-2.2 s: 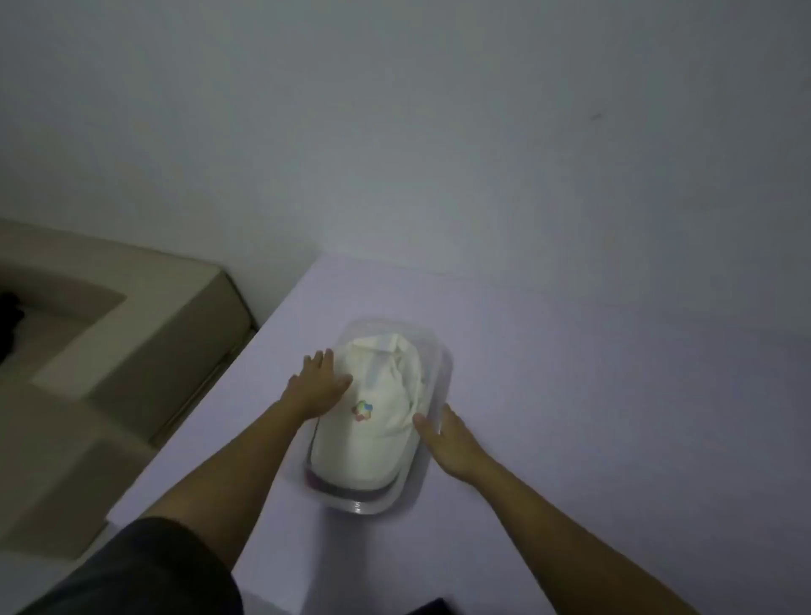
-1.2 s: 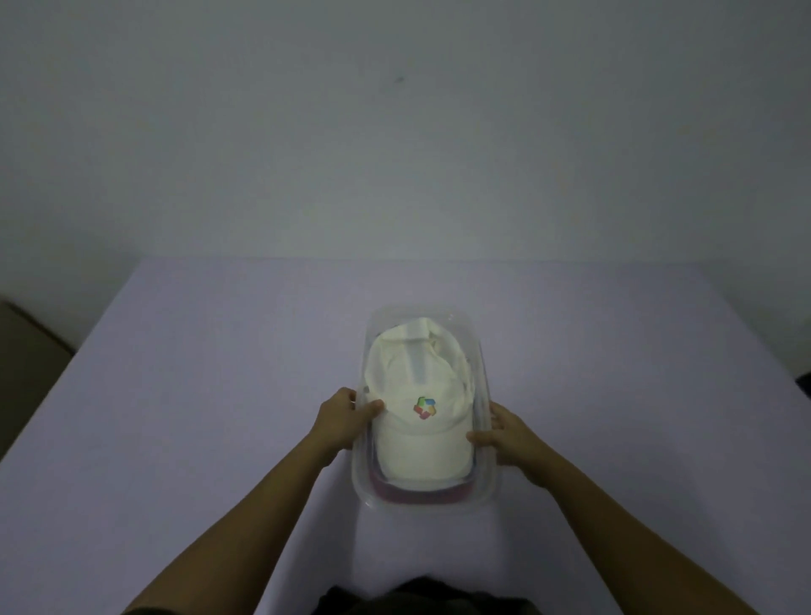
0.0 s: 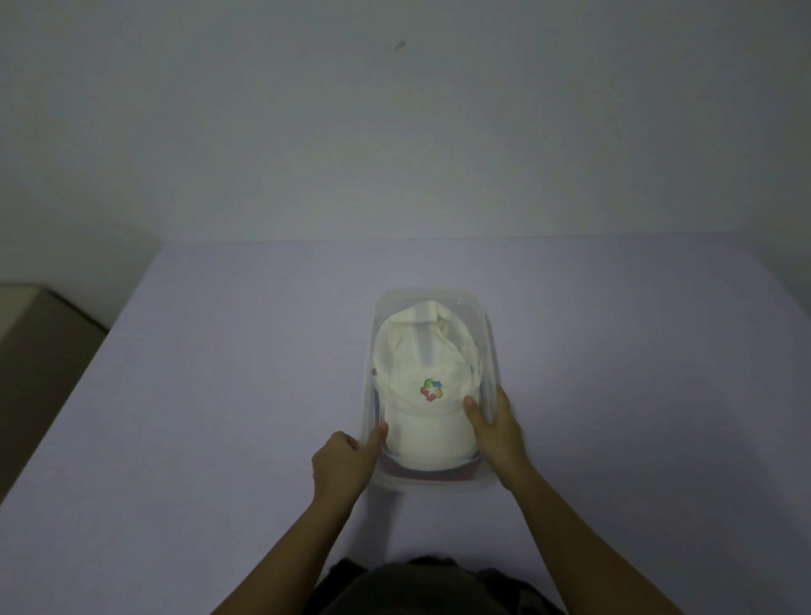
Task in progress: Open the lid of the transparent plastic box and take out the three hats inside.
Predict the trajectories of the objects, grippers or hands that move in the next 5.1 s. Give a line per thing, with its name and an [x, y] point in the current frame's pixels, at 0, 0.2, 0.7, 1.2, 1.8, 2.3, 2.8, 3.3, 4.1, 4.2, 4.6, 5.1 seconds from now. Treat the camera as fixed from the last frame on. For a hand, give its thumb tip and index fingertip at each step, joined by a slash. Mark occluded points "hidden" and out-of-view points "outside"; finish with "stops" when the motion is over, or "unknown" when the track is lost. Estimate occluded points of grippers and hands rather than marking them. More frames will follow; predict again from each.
transparent plastic lid: [430, 387] [431, 384] [344, 329] [310, 392] stops
white cap with colorful logo: [428, 382] [428, 382] [428, 382] [428, 382] [428, 382] [428, 382] [422, 381] [540, 295] [543, 311] stops
navy cap with maroon brim: hidden hidden hidden hidden hidden hidden hidden [428, 399] [428, 399] [427, 398] [431, 371] [577, 409]
left hand: [382, 420]/[361, 456] [383, 421]/[363, 446] [274, 370]/[271, 360] [245, 421]/[249, 412] [266, 436]/[246, 437] [360, 396]/[338, 382] [365, 405]/[368, 408] [366, 405]/[374, 415] [368, 405]/[368, 408] stops
right hand: [465, 398]/[487, 382] [473, 389]/[483, 380] [468, 413]/[488, 390] [475, 431]/[496, 392] [474, 433]/[495, 393] [453, 396]/[471, 371] [446, 368]/[457, 358] [587, 282]/[592, 281] [486, 318]/[484, 310] [441, 353]/[447, 340] [462, 319]/[453, 318] [621, 352]/[608, 354]

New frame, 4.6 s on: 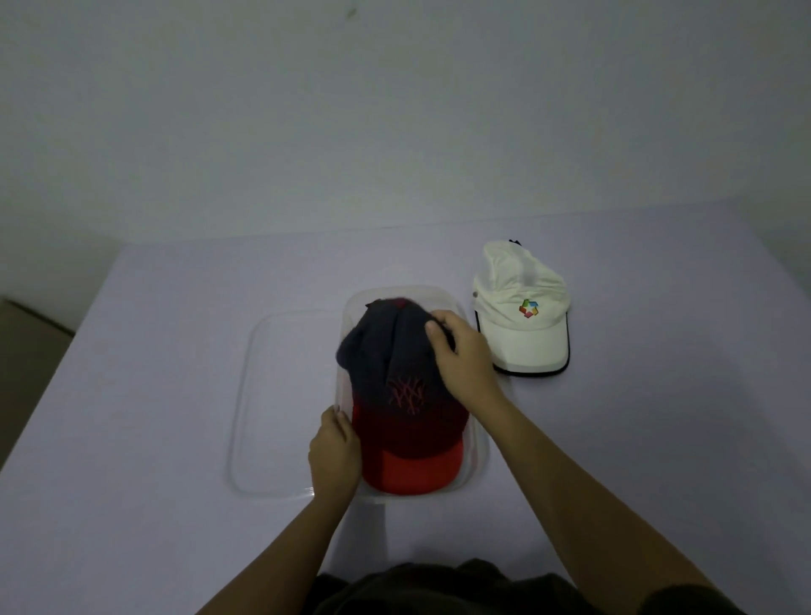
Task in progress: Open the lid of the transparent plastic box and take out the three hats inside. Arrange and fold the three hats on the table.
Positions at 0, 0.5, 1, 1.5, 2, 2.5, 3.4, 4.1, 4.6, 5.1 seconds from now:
navy cap with maroon brim: [400, 378] [555, 407] [532, 421] [544, 406] [544, 406] [544, 406] [544, 406] [544, 406] [529, 417] [543, 440]
red cap with black patch: [408, 467] [408, 467] [408, 467] [404, 399] [402, 389] [554, 410] [661, 333] stops
left hand: [338, 411]/[342, 414] [338, 413]/[341, 417] [337, 412]/[343, 420] [335, 413]/[343, 421] [347, 336]/[326, 314] [526, 324]/[547, 328] [658, 282]/[645, 279] [596, 371]/[578, 339] [535, 500]/[501, 443] [557, 536]/[528, 486]
right hand: [429, 322]/[421, 320] [599, 347]/[586, 350] [566, 351]/[566, 342] [412, 356]/[423, 339] [411, 317]/[403, 330] [627, 328]/[615, 327] [719, 284]/[703, 272] [646, 379]/[636, 346] [564, 497]/[586, 436] [600, 558]/[604, 485]

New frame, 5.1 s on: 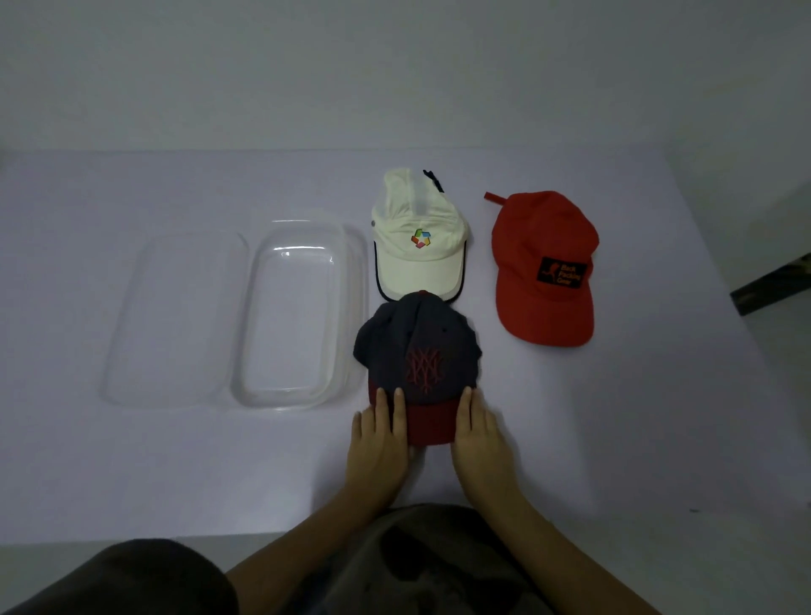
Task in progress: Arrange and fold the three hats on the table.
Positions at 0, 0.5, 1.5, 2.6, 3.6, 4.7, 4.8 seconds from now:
navy cap with maroon brim: [421, 365] [423, 356] [429, 361] [431, 365] [425, 356] [402, 316] [402, 319]
left hand: [413, 448]/[396, 404] [410, 424]/[387, 385] [424, 425]/[391, 381] [430, 427]/[409, 391] [425, 411]/[401, 375] [412, 384]/[385, 336] [414, 391]/[388, 341]
right hand: [450, 467]/[466, 406] [456, 414]/[471, 378] [439, 426]/[468, 383] [441, 430]/[454, 389] [447, 407]/[454, 381] [443, 366]/[446, 316] [445, 377]/[447, 324]

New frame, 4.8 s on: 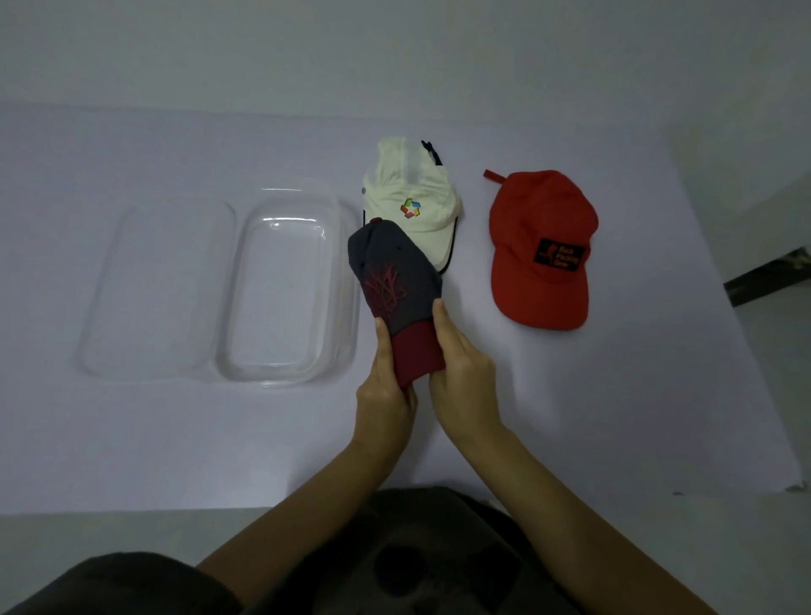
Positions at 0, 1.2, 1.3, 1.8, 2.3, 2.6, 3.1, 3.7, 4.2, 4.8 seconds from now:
white cap with colorful logo: [411, 202] [411, 202] [411, 202] [411, 202] [416, 194] [413, 195] [440, 157] [444, 107] [455, 107] [443, 129]
navy cap with maroon brim: [397, 295] [416, 339] [415, 343] stops
left hand: [406, 369]/[382, 316] [400, 417]/[378, 364] [398, 421]/[375, 363] [404, 262]/[398, 215] [402, 229]/[384, 228] [407, 217]/[372, 228] [402, 194]/[402, 187] [411, 182]/[390, 116] [427, 175]/[433, 154] [405, 204]/[407, 192]
right hand: [439, 356]/[443, 301] [437, 420]/[453, 360] [442, 435]/[454, 361] [455, 282]/[472, 243] [439, 266]/[447, 223] [431, 272]/[441, 226] [471, 226]/[479, 181] [472, 224]/[478, 168] [464, 162]/[477, 105] [476, 213]/[490, 211]

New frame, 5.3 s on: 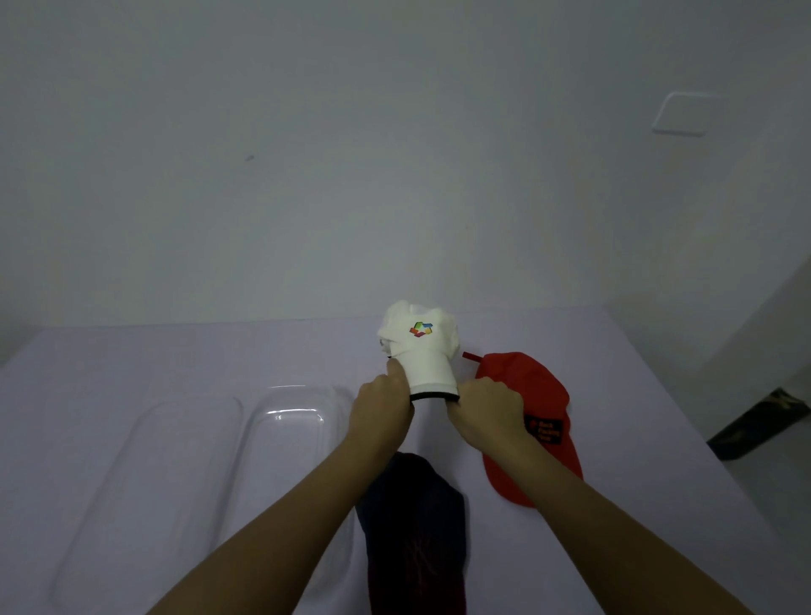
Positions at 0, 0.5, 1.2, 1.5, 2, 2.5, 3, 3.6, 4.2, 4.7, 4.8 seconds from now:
white cap with colorful logo: [422, 342] [429, 331] [422, 335] [424, 355] [410, 367] [404, 380] stops
left hand: [390, 387]/[392, 362] [409, 377]/[412, 338] [426, 366]/[420, 331] [392, 416]/[396, 371] [381, 406]/[398, 398] [381, 393]/[373, 381] [496, 447]/[491, 409] [545, 498]/[501, 447] [537, 552]/[497, 492] [560, 497]/[504, 443] [554, 486]/[512, 439]
right hand: [457, 389]/[468, 411] [453, 386]/[452, 339] [432, 381]/[444, 344] [450, 411]/[456, 356] [442, 414]/[438, 367] [429, 439]/[430, 384] [561, 505]/[552, 437] [546, 495]/[571, 449] [549, 499]/[564, 461] [552, 490]/[573, 451] [548, 473]/[566, 437]

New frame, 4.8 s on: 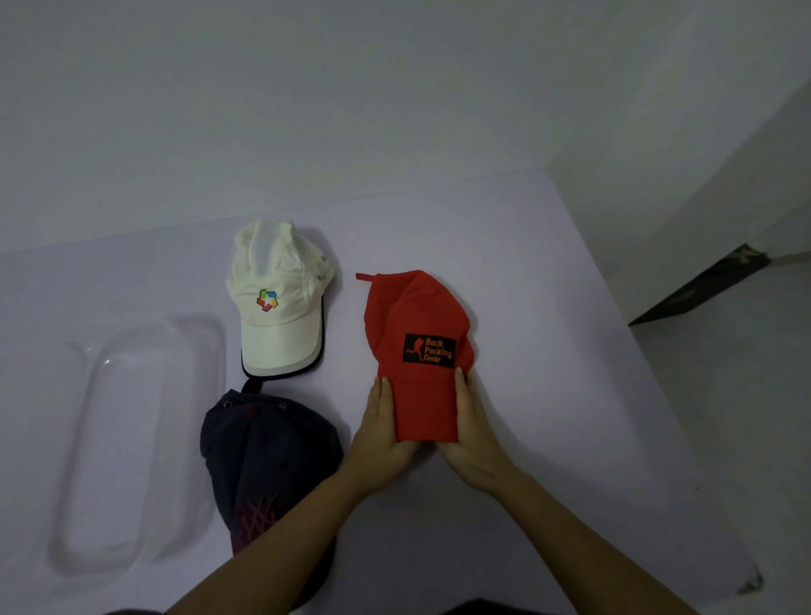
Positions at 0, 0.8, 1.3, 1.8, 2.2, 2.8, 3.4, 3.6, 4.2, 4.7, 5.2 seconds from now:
navy cap with maroon brim: [270, 488] [270, 488] [270, 488] [270, 488] [270, 488] [270, 488] [270, 488] [270, 488] [272, 502] [262, 521] [261, 526]
red cap with black patch: [421, 350] [413, 338] [404, 345] [406, 365] [415, 375] [428, 360] [415, 371] [413, 375] [393, 386] stops
left hand: [430, 420]/[394, 363] [422, 409]/[403, 365] [384, 423]/[385, 370] [374, 374]/[387, 372] [385, 382]/[402, 394] [386, 362]/[392, 360] [390, 393]/[368, 377] [384, 395]/[358, 364] [264, 448]/[247, 398] [253, 480]/[263, 463] [247, 471]/[244, 464]
right hand: [419, 410]/[456, 356] [410, 407]/[434, 356] [421, 438]/[437, 361] [393, 471]/[422, 367] [396, 477]/[413, 398] [402, 456]/[451, 350] [405, 470]/[449, 371] [405, 470]/[460, 372] [257, 573]/[330, 449] [246, 601]/[314, 463] [293, 496]/[289, 468]

